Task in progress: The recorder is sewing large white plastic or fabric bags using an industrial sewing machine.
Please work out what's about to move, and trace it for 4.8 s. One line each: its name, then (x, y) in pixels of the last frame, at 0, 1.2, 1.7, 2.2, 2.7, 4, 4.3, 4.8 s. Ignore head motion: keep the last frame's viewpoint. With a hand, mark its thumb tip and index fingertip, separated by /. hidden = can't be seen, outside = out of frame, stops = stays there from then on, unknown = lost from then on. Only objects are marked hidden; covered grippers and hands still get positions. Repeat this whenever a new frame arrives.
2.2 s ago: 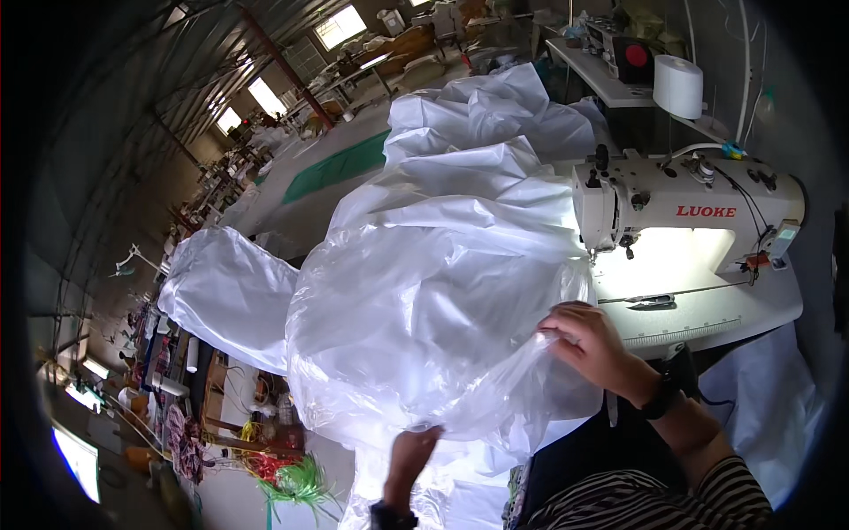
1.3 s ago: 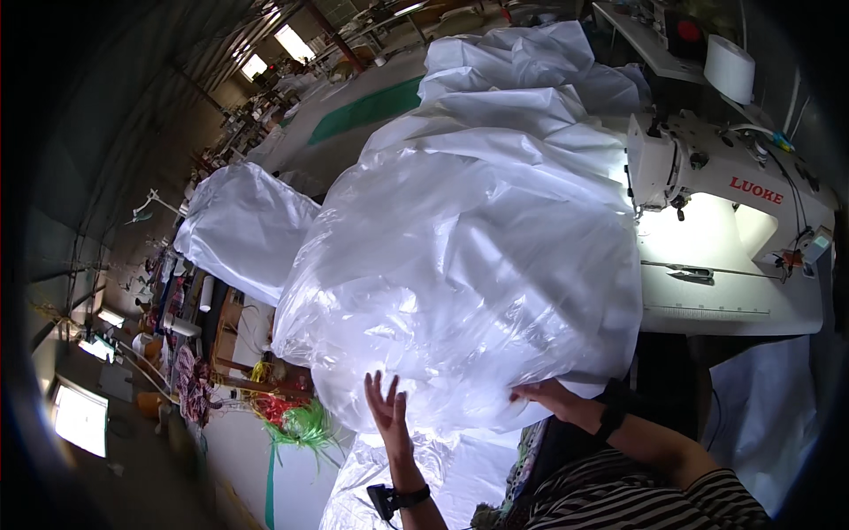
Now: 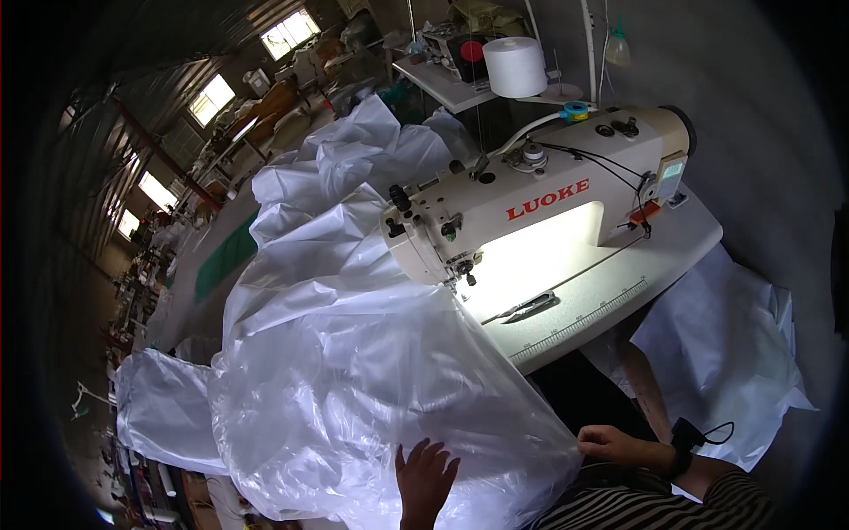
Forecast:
white bag with clear plastic layer: (385, 384) (360, 379) (354, 372) (353, 367) (374, 372) (357, 358) (347, 335) (365, 359)
left hand: (465, 462)/(455, 444) (471, 396)/(483, 376) (444, 387)/(429, 364) (418, 345)/(401, 326) (390, 346)/(378, 326) (415, 363)/(392, 343) (396, 320)/(377, 306) (360, 394)/(353, 377)
right hand: (575, 451)/(568, 453) (526, 437)/(510, 411) (495, 376)/(484, 346) (498, 396)/(499, 363) (558, 448)/(548, 441) (515, 409)/(502, 377) (490, 353)/(477, 325) (545, 420)/(545, 405)

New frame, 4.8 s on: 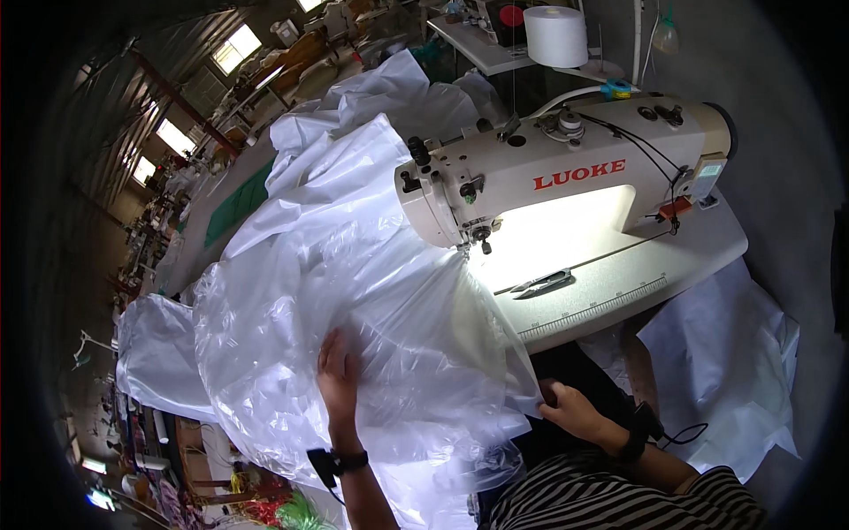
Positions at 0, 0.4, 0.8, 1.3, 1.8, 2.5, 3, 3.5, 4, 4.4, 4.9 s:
white bag with clear plastic layer: (358, 318) (357, 325) (367, 332) (360, 332) (366, 327) (376, 337) (366, 322) (369, 325) (368, 322) (359, 323) (358, 326)
left hand: (349, 355)/(343, 335) (483, 455)/(490, 442) (299, 516)/(299, 515) (426, 481)/(433, 488) (377, 469)/(377, 461) outside (565, 368)/(558, 364) (616, 436)/(620, 421) (405, 450)/(414, 428) (378, 465)/(388, 444) (373, 464)/(378, 449)
right hand: (538, 408)/(541, 391) (537, 420)/(529, 414) (595, 375)/(582, 377) (575, 389)/(575, 386) (596, 375)/(587, 379) (590, 371)/(592, 353) (597, 370)/(595, 368) (585, 355)/(586, 319) (574, 379)/(569, 346) (555, 374)/(548, 351) (538, 376)/(539, 350)

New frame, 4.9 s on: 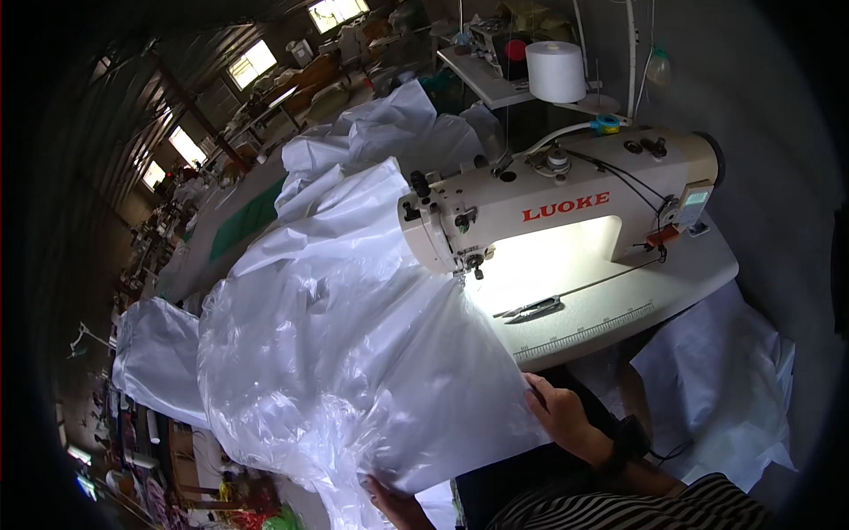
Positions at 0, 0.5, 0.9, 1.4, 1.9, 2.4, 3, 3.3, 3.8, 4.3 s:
white bag with clear plastic layer: (356, 344) (348, 344) (334, 316) (325, 315) (322, 314) (325, 312) (323, 311) stops
left hand: (363, 478)/(369, 464) (333, 458)/(323, 450) (311, 395)/(294, 390) (323, 378)/(315, 371) (457, 339)/(465, 316) (463, 351)/(473, 332) (466, 320)/(464, 309) (465, 314)/(460, 306) (468, 316)/(459, 299) (471, 320)/(459, 291)
right hand: (525, 398)/(528, 373) (519, 422)/(513, 393) (490, 349)/(480, 328) (485, 331)/(485, 317) (491, 341)/(482, 317) (496, 332)/(484, 314) (479, 314)/(485, 316) (481, 309)/(487, 313) (475, 315)/(480, 313) (471, 318)/(484, 310)

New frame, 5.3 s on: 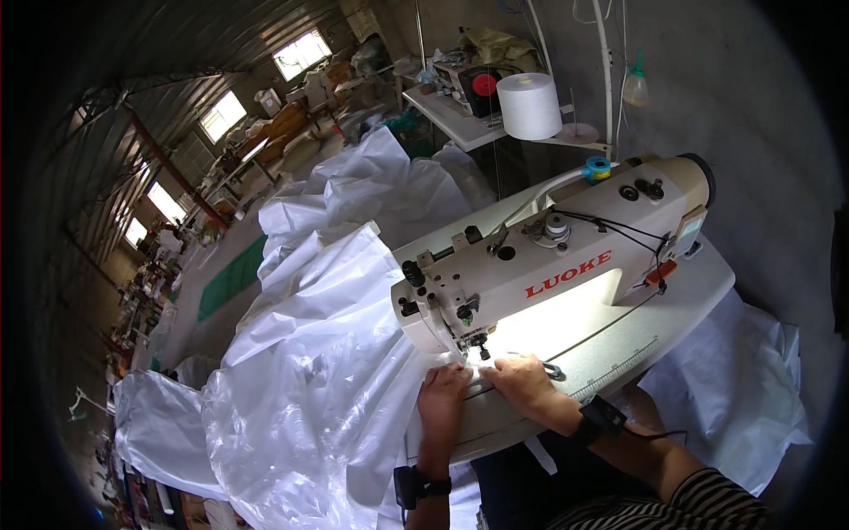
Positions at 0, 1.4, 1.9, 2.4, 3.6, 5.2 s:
white bag with clear plastic layer: (321, 387) (320, 398) (337, 404) (350, 402) (424, 469) (413, 434)
metal thread snips: (548, 370) (521, 359) (537, 366) stops
left hand: (462, 382)/(467, 371) (462, 408)/(461, 383) (487, 510)/(481, 494) (394, 360)/(377, 338) (535, 498)/(532, 498) (395, 400)/(371, 379)
right hand: (493, 378)/(493, 375) (509, 374)/(506, 370) (487, 480)/(479, 470) (477, 510)/(474, 505) (555, 496)/(550, 483) (505, 486)/(504, 462)

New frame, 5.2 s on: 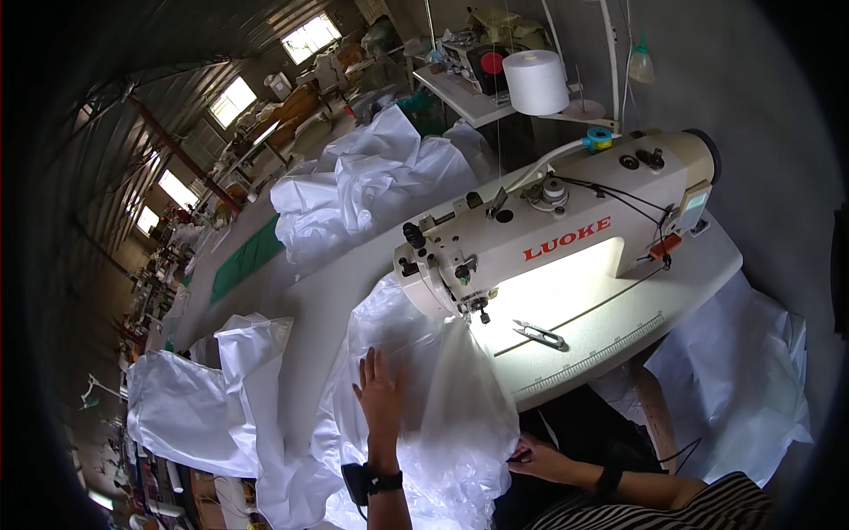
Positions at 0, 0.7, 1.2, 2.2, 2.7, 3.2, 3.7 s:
white bag with clear plastic layer: (418, 404) (438, 420) (437, 438) (440, 432) (433, 426) (418, 375) (403, 363)
left hand: (401, 370)/(378, 349) (414, 415)/(398, 383) outside (571, 516)/(561, 515) (431, 405)/(406, 382) (392, 342)/(375, 323) (375, 327)/(357, 304)
right hand: (507, 461)/(507, 436) (587, 470)/(578, 475) (581, 472)/(574, 469) (578, 448)/(572, 422) (559, 466)/(545, 438) (505, 403)/(490, 376) (511, 423)/(504, 401)

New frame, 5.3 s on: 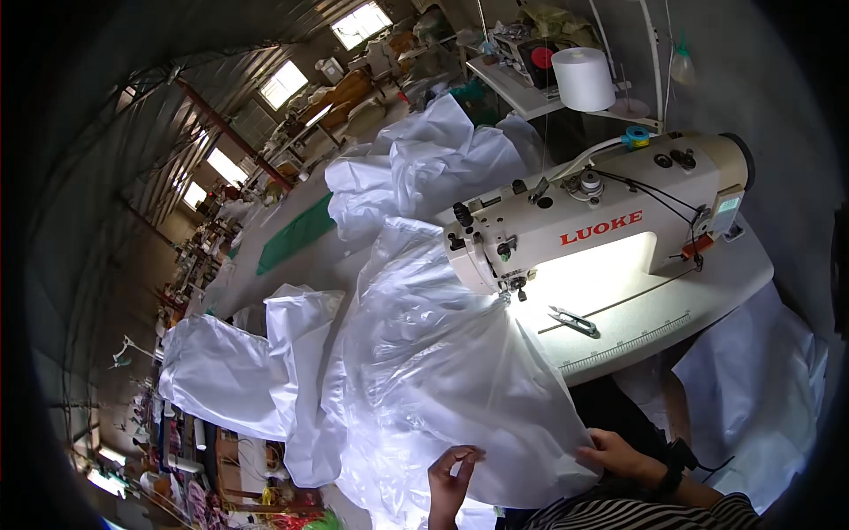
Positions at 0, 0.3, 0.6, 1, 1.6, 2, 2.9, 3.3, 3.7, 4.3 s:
white bag with clear plastic layer: (444, 384) (447, 381) (452, 382) (449, 376) (424, 353) (435, 360) (442, 367) (429, 362) (414, 347) (417, 361)
left hand: (476, 454)/(468, 451) (520, 452)/(512, 449) (588, 464)/(586, 462) (465, 383)/(444, 360) (432, 310)/(415, 294) (436, 366)/(426, 342) (499, 429)/(497, 423) (428, 355)/(411, 335) (416, 306)/(405, 292) (465, 463)/(472, 445)
right hand: (578, 451)/(574, 445) (575, 446)/(570, 441) (566, 433)/(579, 392) (558, 439)/(546, 410) (521, 349)/(511, 325) (551, 438)/(554, 424) (569, 410)/(562, 381) (535, 394)/(528, 367) (535, 353)/(524, 329) (552, 373)/(545, 352)

